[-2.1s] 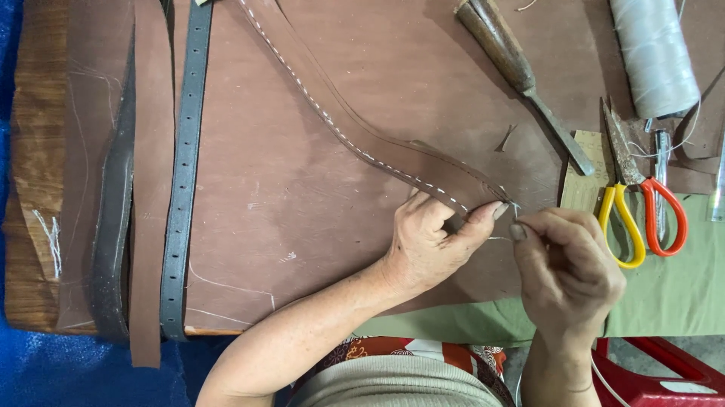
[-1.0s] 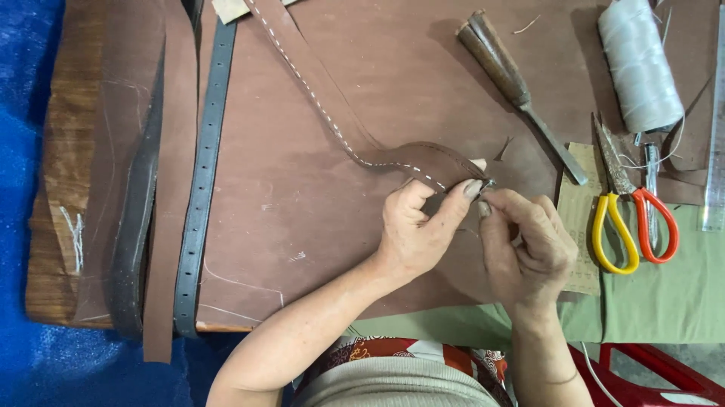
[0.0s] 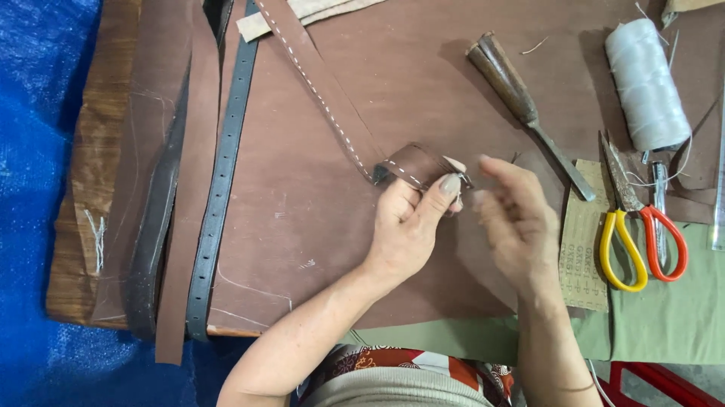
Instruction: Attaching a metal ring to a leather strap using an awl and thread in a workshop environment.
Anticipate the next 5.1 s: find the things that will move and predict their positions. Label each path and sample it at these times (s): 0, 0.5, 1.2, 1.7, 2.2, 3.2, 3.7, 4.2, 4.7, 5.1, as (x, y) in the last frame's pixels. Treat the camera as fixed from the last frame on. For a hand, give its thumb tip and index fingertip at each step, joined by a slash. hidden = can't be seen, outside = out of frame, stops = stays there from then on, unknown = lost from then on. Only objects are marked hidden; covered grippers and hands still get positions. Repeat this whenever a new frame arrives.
brown leather strap with white stitching: (342, 120) (348, 118) (357, 123) (348, 127) (354, 127) (362, 133) (362, 131) (362, 132) (362, 133) (364, 137)
awl with light wooden handle: (464, 183) (473, 194) (490, 224) (489, 237) (486, 223) hidden hidden hidden hidden hidden
white stitching thread: (473, 201) (464, 196) (481, 221) (470, 219) (477, 221) (498, 246) (502, 245) (508, 244) (507, 235) (509, 233)
left hand: (453, 177)/(460, 166) (458, 184)/(466, 173) (470, 201)/(474, 199) (463, 205)/(472, 199) (475, 217)/(477, 207) (492, 229)/(486, 257) (496, 235)/(496, 240) (502, 235)/(502, 240) (494, 230)/(500, 232) (494, 230)/(500, 239)
right hand: (484, 194)/(483, 164) (469, 201)/(461, 176) (480, 230)/(492, 208) (477, 247)/(483, 223) (468, 234)/(483, 208) (513, 245)/(506, 244) (517, 245)/(511, 251) (521, 245)/(515, 249) (515, 257)/(525, 247) (508, 256)/(524, 243)

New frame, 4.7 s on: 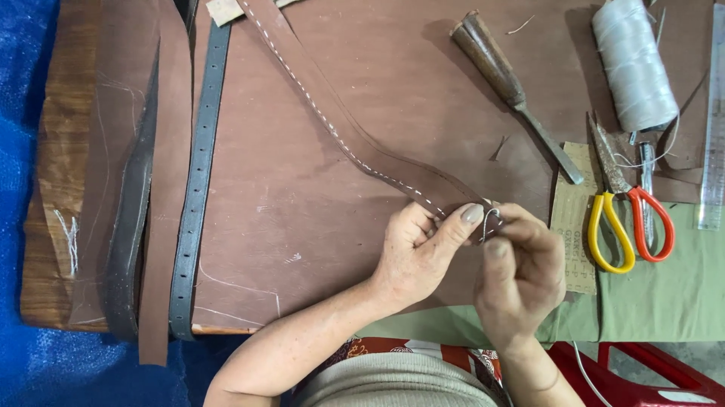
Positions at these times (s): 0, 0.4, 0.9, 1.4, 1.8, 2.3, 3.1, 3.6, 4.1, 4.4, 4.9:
awl with light wooden handle: hidden hidden hidden hidden hidden hidden hidden (483, 190) (467, 191) (475, 197) (487, 199)
white stitching thread: (489, 218) (492, 217) (493, 211) (511, 216) (501, 217) (504, 221) (496, 217) (480, 223) (457, 201) (465, 202) (483, 229)
left hand: (475, 213)/(482, 215) (476, 213)/(482, 223) (479, 214)/(488, 222) (477, 215)/(440, 253) (480, 215)/(465, 250) (481, 219)/(461, 251) (482, 218)/(451, 247) (473, 207)/(483, 212) (448, 187)/(456, 193) (458, 186)/(468, 199) (463, 205)/(473, 205)
right hand: (498, 240)/(507, 230) (491, 240)/(507, 226) (486, 228)/(509, 219) (530, 222)/(543, 220) (504, 225)/(516, 221) (514, 225)/(526, 223) (499, 211)/(506, 213) (460, 257)/(462, 246) (438, 260)/(430, 249) (488, 219)/(508, 184) (480, 195)/(486, 178)

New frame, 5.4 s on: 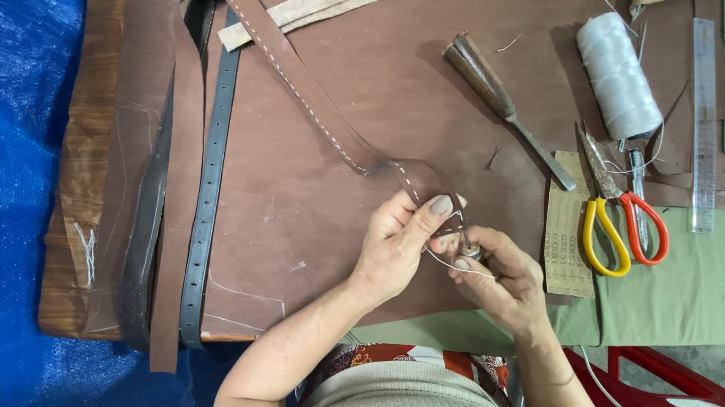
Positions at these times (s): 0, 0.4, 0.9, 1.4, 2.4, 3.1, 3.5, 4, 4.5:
brown leather strap with white stitching: (332, 121) (333, 120) (333, 121) (327, 117) (323, 121) (298, 66) (309, 55) (297, 46) (292, 26)
awl with light wooden handle: (471, 250) (465, 261) (463, 255) (468, 250) (451, 277) (481, 226) (471, 169) (455, 143) (488, 162)
white stitching thread: (450, 263) (448, 271) (437, 262) (463, 250) (429, 256) (453, 190) (455, 169) (457, 145) (460, 120)
left hand: (449, 197)/(457, 205) (439, 200)/(459, 213) (440, 192)/(442, 199) (468, 234)/(426, 186) (423, 205)/(418, 207) (465, 131)/(477, 107) (470, 85)/(490, 83) (451, 54)/(472, 56) (481, 47)/(491, 26)
right hand: (460, 268)/(459, 241) (464, 276)/(463, 229) (460, 266)/(464, 217) (466, 261)/(481, 209) (444, 272)/(431, 217) (481, 189)/(457, 150) (473, 162)/(468, 114) (459, 142)/(458, 90) (482, 112)/(464, 75)

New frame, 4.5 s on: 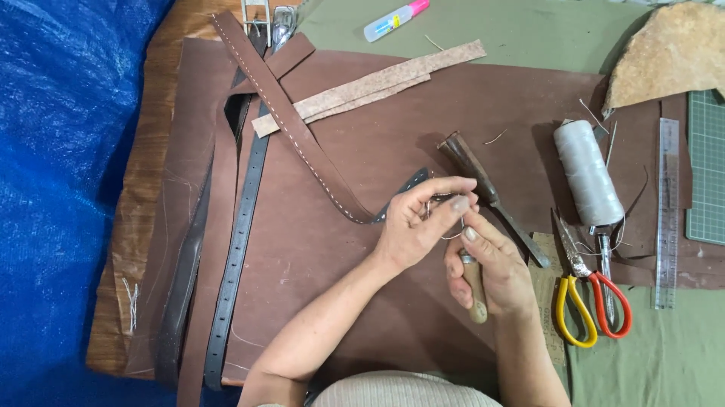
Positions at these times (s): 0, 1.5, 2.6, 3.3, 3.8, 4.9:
awl with light wooden handle: (471, 274) (465, 272) (470, 265) (469, 274) (474, 289) (478, 270)
white stitching thread: (451, 236) (448, 236) (462, 255) (449, 252) (447, 263) (436, 264)
left hand: (465, 199)/(474, 183) (456, 186)/(470, 184) (460, 230)/(464, 237) (452, 219)/(462, 239) (468, 220)/(468, 233) (451, 221)/(467, 221)
right hand: (468, 233)/(455, 200) (462, 235)/(454, 201) (468, 265)/(472, 242) (468, 281)/(467, 249) (475, 261)/(469, 230) (470, 267)/(471, 251)

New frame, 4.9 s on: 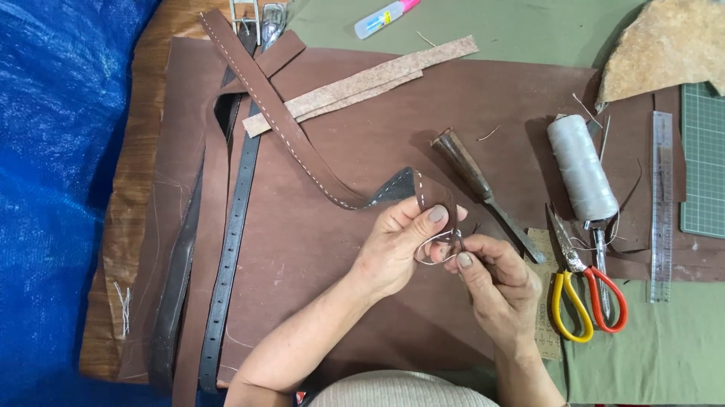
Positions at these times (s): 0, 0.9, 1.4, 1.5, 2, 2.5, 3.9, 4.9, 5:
awl with light wooden handle: (470, 263) (497, 261) (496, 263) (497, 263) (497, 261) (491, 265) (485, 265) (472, 287) (472, 286)
white stitching thread: (428, 258) (454, 253) (453, 250) (460, 242) (455, 254) (444, 258) (449, 252) (444, 261) (444, 261)
left hand: (442, 214)/(458, 214) (445, 218)/(460, 206) (449, 228)/(454, 220) (451, 229)/(454, 226) (449, 227)/(452, 231) (448, 226)/(452, 232) (446, 224)/(437, 237) (449, 234)/(464, 236) (448, 235)/(459, 246)
right hand: (463, 260)/(463, 245) (480, 242)/(484, 237) (475, 244)/(482, 238) (476, 243)/(481, 238) (475, 244)/(482, 231) (467, 249)/(472, 238) (464, 252)/(473, 241) (467, 253)/(466, 228) (465, 255)/(465, 230)

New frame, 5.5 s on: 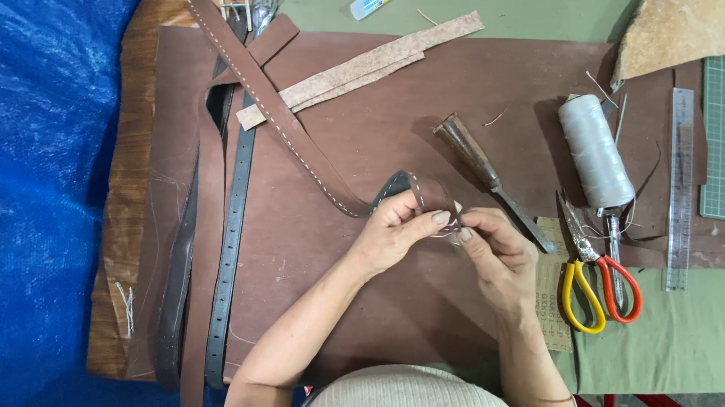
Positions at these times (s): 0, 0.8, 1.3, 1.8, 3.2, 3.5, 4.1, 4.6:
awl with light wooden handle: (457, 239) (444, 250) (448, 251) (446, 252) hidden hidden (471, 261) (466, 261)
white stitching thread: (446, 234) (450, 236) (455, 239) (449, 237) (467, 226) stops
right hand: (462, 231)/(461, 220) (454, 240)/(457, 237) (466, 241)/(465, 235) (456, 247)/(452, 236) (459, 234)/(477, 223) (464, 232)/(478, 221) (465, 226)/(466, 227) (459, 231)/(463, 233)

